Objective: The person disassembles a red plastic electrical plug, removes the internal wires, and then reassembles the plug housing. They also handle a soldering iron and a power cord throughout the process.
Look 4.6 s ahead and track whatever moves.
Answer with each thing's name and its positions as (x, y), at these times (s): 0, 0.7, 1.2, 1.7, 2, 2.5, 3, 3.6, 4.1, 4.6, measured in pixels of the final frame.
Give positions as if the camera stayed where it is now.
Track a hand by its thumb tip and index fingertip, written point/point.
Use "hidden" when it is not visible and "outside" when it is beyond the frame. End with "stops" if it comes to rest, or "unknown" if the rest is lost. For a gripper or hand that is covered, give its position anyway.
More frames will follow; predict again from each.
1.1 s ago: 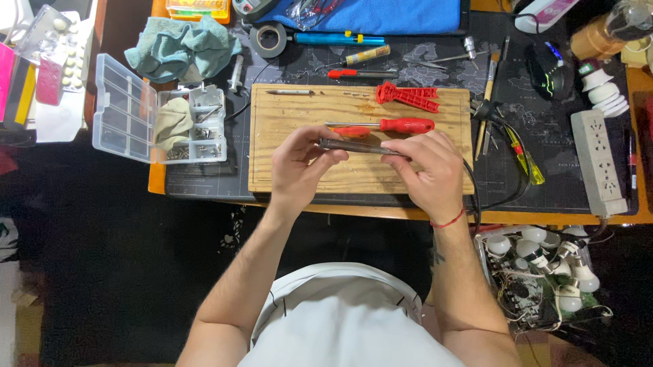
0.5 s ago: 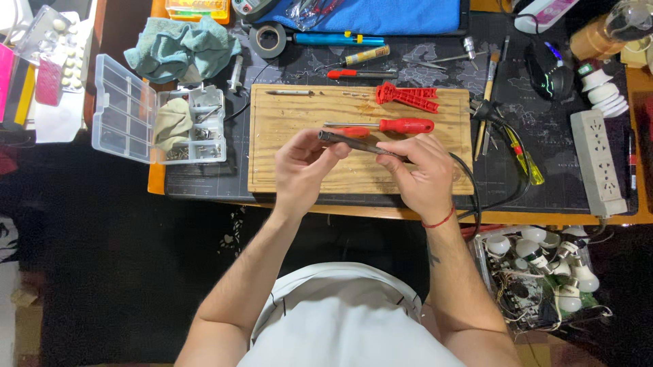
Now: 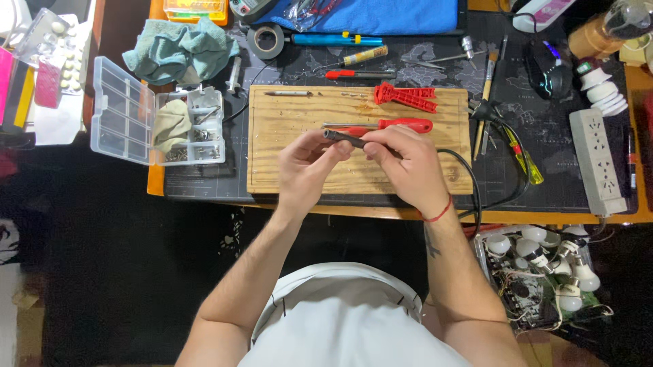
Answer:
soldering iron metal barrel with black cord: (363, 144) (362, 146) (356, 142) (361, 141) (350, 147) (342, 149) (340, 147) (336, 145) (330, 138) (331, 137)
left hand: (352, 146)/(344, 138) (352, 150)/(345, 138) (337, 140)/(331, 127) (326, 133)/(325, 125) (349, 145)/(350, 136) (360, 154)/(366, 145) (358, 152)/(364, 144) (353, 151)/(362, 145) (343, 145)/(352, 141) (339, 139)/(347, 138)
right hand: (366, 142)/(360, 142) (368, 143)/(360, 150) (373, 157)/(370, 139) (393, 153)/(396, 146) (383, 158)/(388, 157) (380, 160)/(384, 159) (380, 161)/(383, 161) (377, 163)/(380, 162) (375, 175)/(380, 159) (385, 161)/(384, 155)

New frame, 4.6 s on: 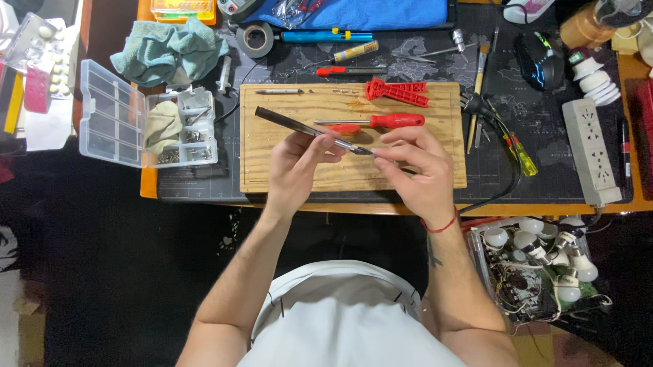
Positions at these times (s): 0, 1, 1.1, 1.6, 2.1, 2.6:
soldering iron metal barrel with black cord: (320, 135) (322, 138) (324, 138) (336, 144) (356, 156) (353, 142)
left hand: (329, 137)/(337, 135) (332, 140)/(336, 134) (336, 141)/(339, 135) (355, 150)/(360, 140) (366, 156)/(364, 150) (367, 152)/(355, 140)

